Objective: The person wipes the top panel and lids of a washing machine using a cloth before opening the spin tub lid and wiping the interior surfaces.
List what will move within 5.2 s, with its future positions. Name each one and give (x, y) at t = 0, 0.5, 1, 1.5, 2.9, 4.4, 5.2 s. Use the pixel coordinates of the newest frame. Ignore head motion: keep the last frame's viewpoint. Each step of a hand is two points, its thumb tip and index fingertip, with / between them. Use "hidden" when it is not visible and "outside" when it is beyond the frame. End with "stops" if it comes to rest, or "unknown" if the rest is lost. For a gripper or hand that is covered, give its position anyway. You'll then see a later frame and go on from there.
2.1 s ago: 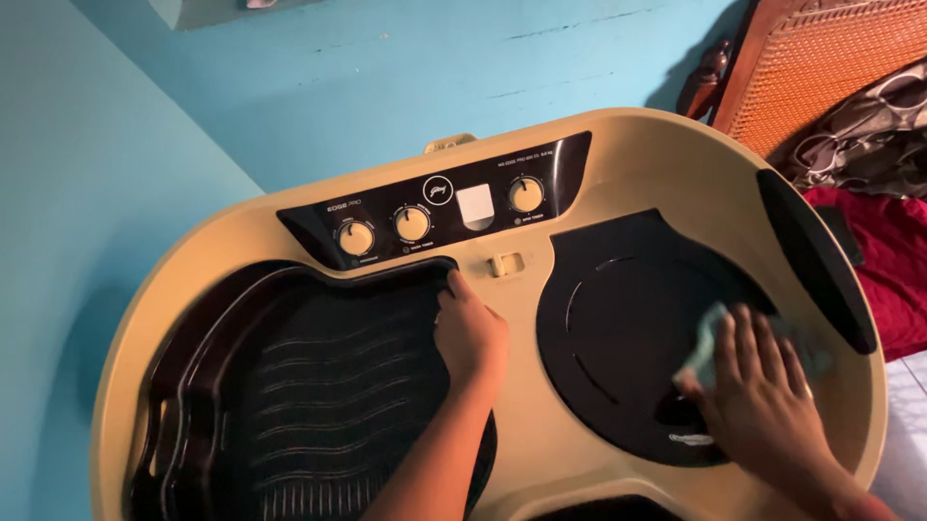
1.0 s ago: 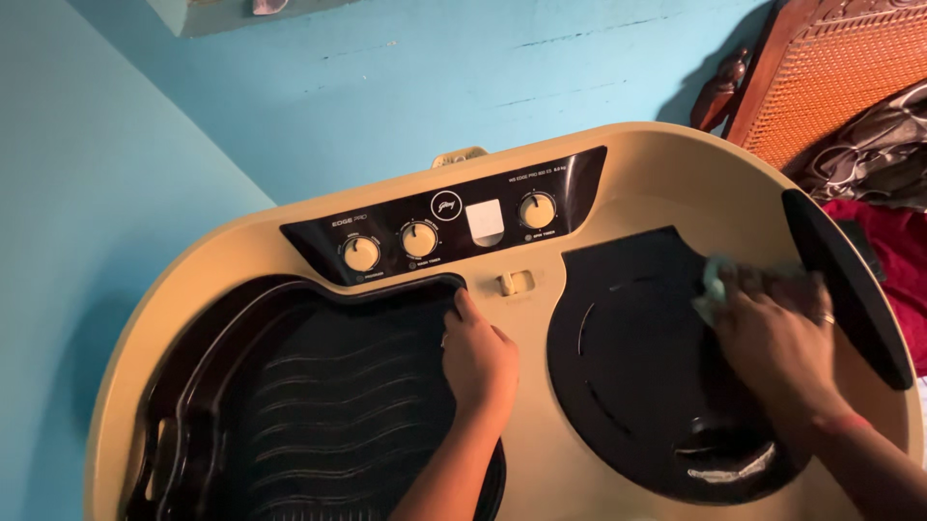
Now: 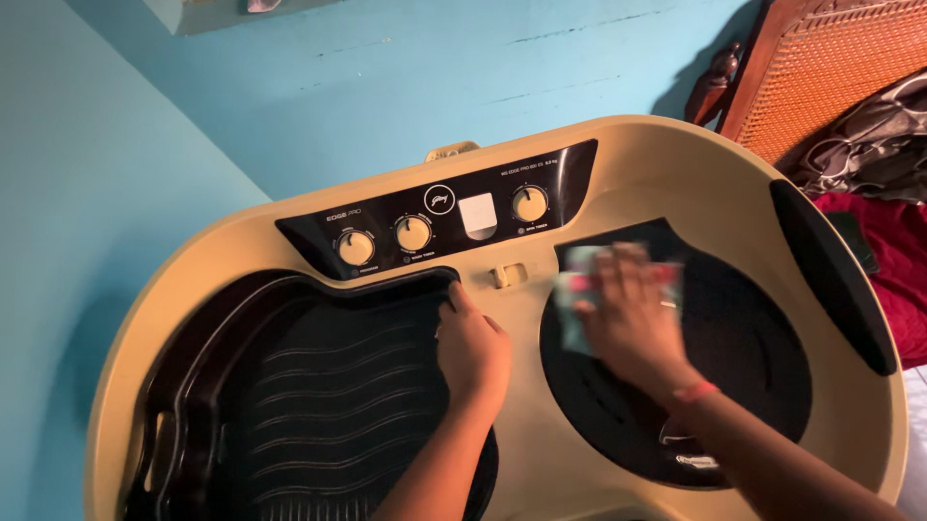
light green and pink cloth: (601, 292) (613, 258) (734, 371) (702, 289) (542, 334) (479, 173) (607, 140)
left hand: (481, 317)/(452, 285) (479, 314)/(453, 284) (480, 315)/(449, 285) (484, 313)/(458, 284) (495, 296)/(460, 290) (493, 304)/(459, 291) (489, 308)/(457, 290)
right hand: (584, 309)/(608, 258) (608, 265)/(618, 229) (711, 377)/(775, 347) (684, 293)/(724, 249) (497, 392)/(487, 330) (463, 169)/(452, 122) (612, 114)/(637, 127)

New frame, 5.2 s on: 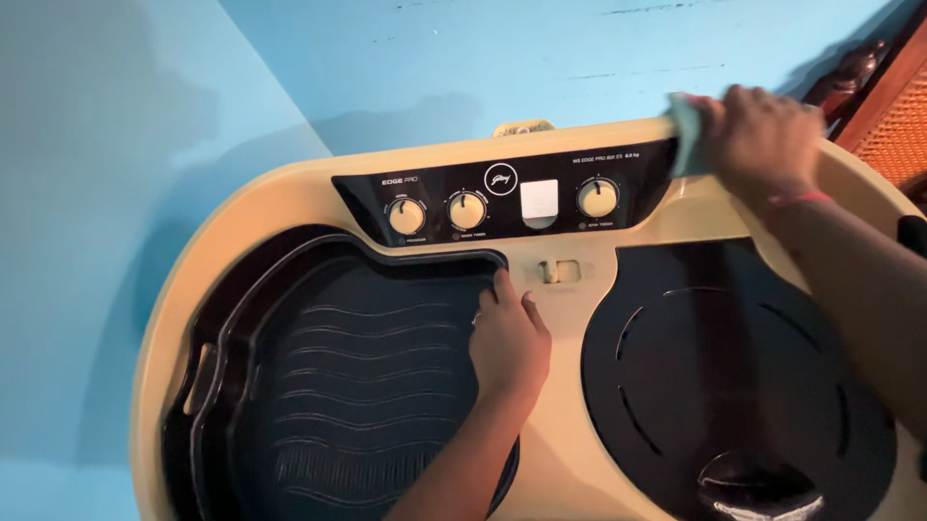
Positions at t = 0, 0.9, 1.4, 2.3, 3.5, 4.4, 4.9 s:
light green and pink cloth: (695, 133) (909, 440) (866, 210) outside (846, 191) (825, 447) (613, 285)
right hand: (708, 105)/(734, 124) (886, 347)/(912, 353) (847, 211)/(878, 196) (910, 421)/outside (847, 207)/(872, 211) (854, 489)/(882, 428) (605, 312)/(634, 257)

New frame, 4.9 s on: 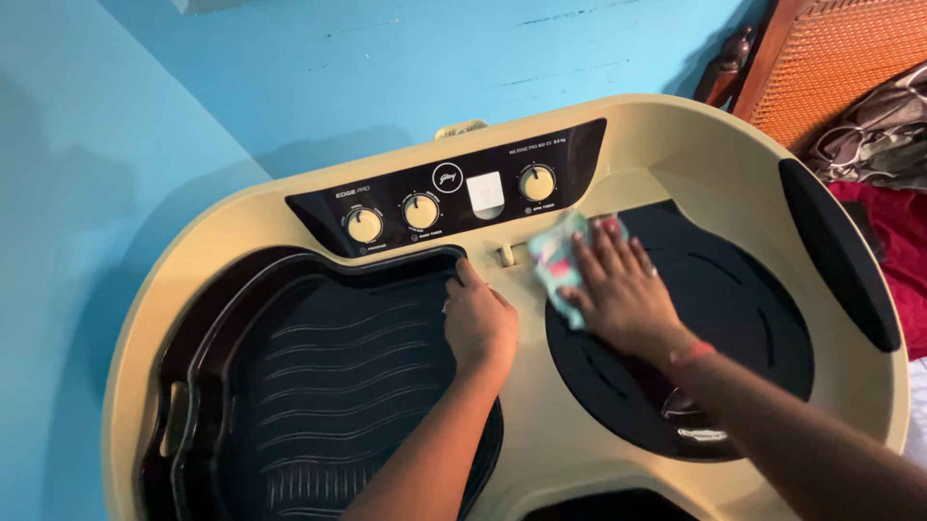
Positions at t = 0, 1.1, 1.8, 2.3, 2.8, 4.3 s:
light green and pink cloth: (568, 260) (612, 323) (625, 387) (737, 332) (660, 76) outside
round black spin tub lid: (681, 333) (681, 333) (681, 333) (636, 294) (715, 87) (666, 83)
left hand: (489, 289)/(460, 263) (496, 271)/(463, 254) (546, 299)/(542, 276) (630, 430)/(630, 381) (634, 58)/(635, 35) outside
right hand: (565, 286)/(582, 233) (600, 369)/(615, 302) (663, 429)/(607, 370) (802, 353)/(756, 314) (658, 147)/(705, 42) (547, 55)/outside

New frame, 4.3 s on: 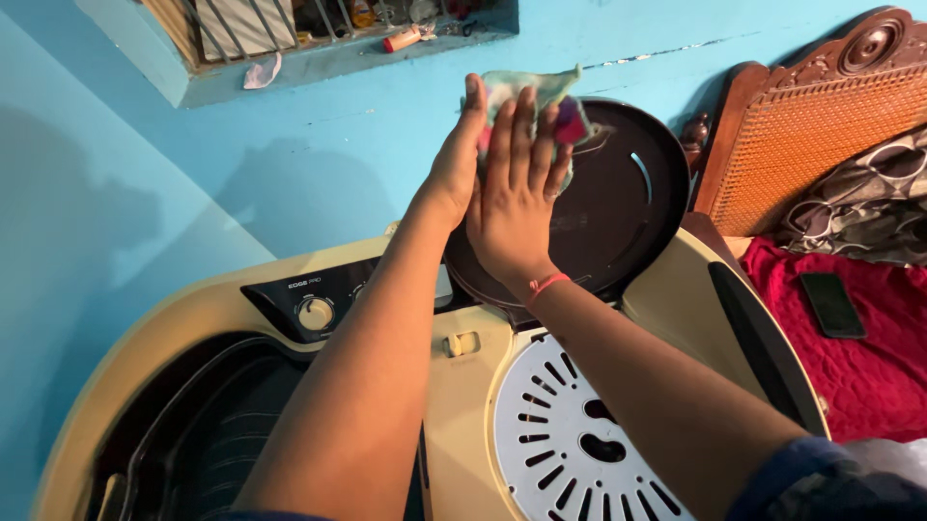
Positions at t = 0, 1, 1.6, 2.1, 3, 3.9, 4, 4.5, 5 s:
light green and pink cloth: (532, 119) (509, 284) (635, 347) (542, 401) (537, 435) (699, 408) (709, 450) (527, 512) (716, 516)
left hand: (467, 83)/(522, 94) (500, 300)/(463, 280) (514, 407)/(488, 350) (503, 408)/(494, 350) (497, 412)/(497, 350) stops
right hand: (471, 172)/(513, 105) (546, 330)/(503, 302) (613, 403)/(628, 339) (561, 457)/(532, 412) (560, 452)/(525, 450) (714, 423)/(728, 417) (727, 470)/(736, 459) outside/(517, 497) outside/(714, 506)

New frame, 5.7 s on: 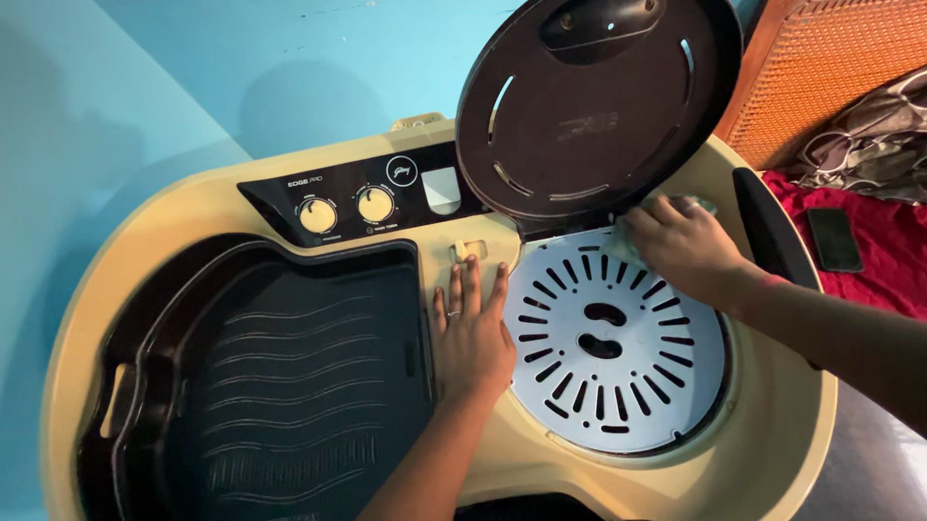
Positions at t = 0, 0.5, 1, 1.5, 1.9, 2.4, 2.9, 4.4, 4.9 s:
light green and pink cloth: (645, 232) (712, 348) (526, 390) (537, 231) (587, 234) (696, 338) (530, 380) (510, 272) (546, 414)
left hand: (498, 320)/(502, 264) (498, 320)/(500, 265) (498, 308)/(490, 268) (489, 305)/(480, 272) (495, 304)/(482, 269) (513, 313)/(482, 265) (511, 314)/(485, 264) (513, 300)/(480, 263) (521, 324)/(491, 265)
right hand: (658, 252)/(631, 226) (738, 411)/(726, 394) (530, 423)/(524, 394) (532, 264)/(528, 250) (612, 243)/(600, 223) (712, 363)/(720, 367) (519, 411)/(523, 395) (512, 310)/(502, 280) (576, 453)/(554, 425)

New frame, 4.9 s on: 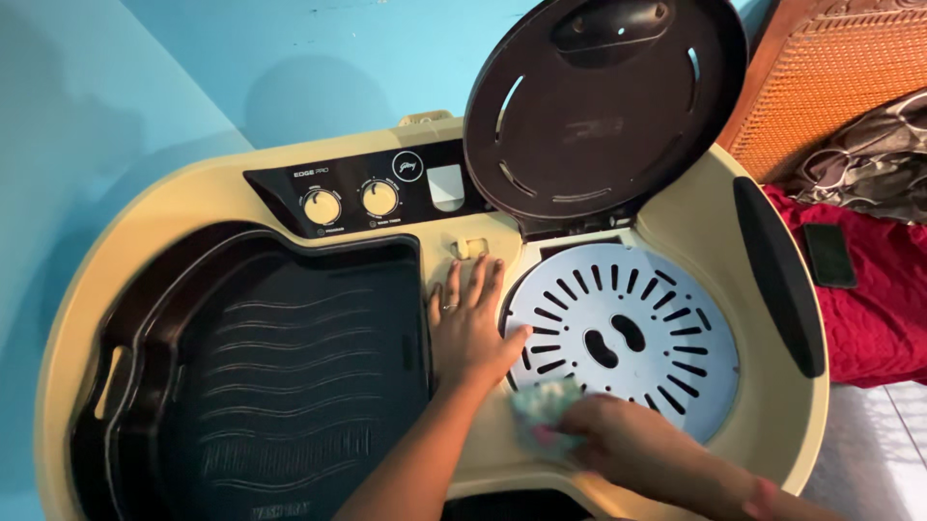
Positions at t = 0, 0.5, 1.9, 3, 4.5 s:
light green and pink cloth: (547, 417) (623, 350) (631, 335) (597, 343) (611, 284)
left hand: (526, 326)/(499, 265) (526, 334)/(550, 306) (523, 331)/(547, 304) (528, 333)/(547, 304) (523, 330)/(530, 281)
right hand: (576, 457)/(554, 428) (627, 359)/(616, 328) (649, 365)/(625, 339) (603, 377)/(591, 368) (556, 343)/(552, 284)

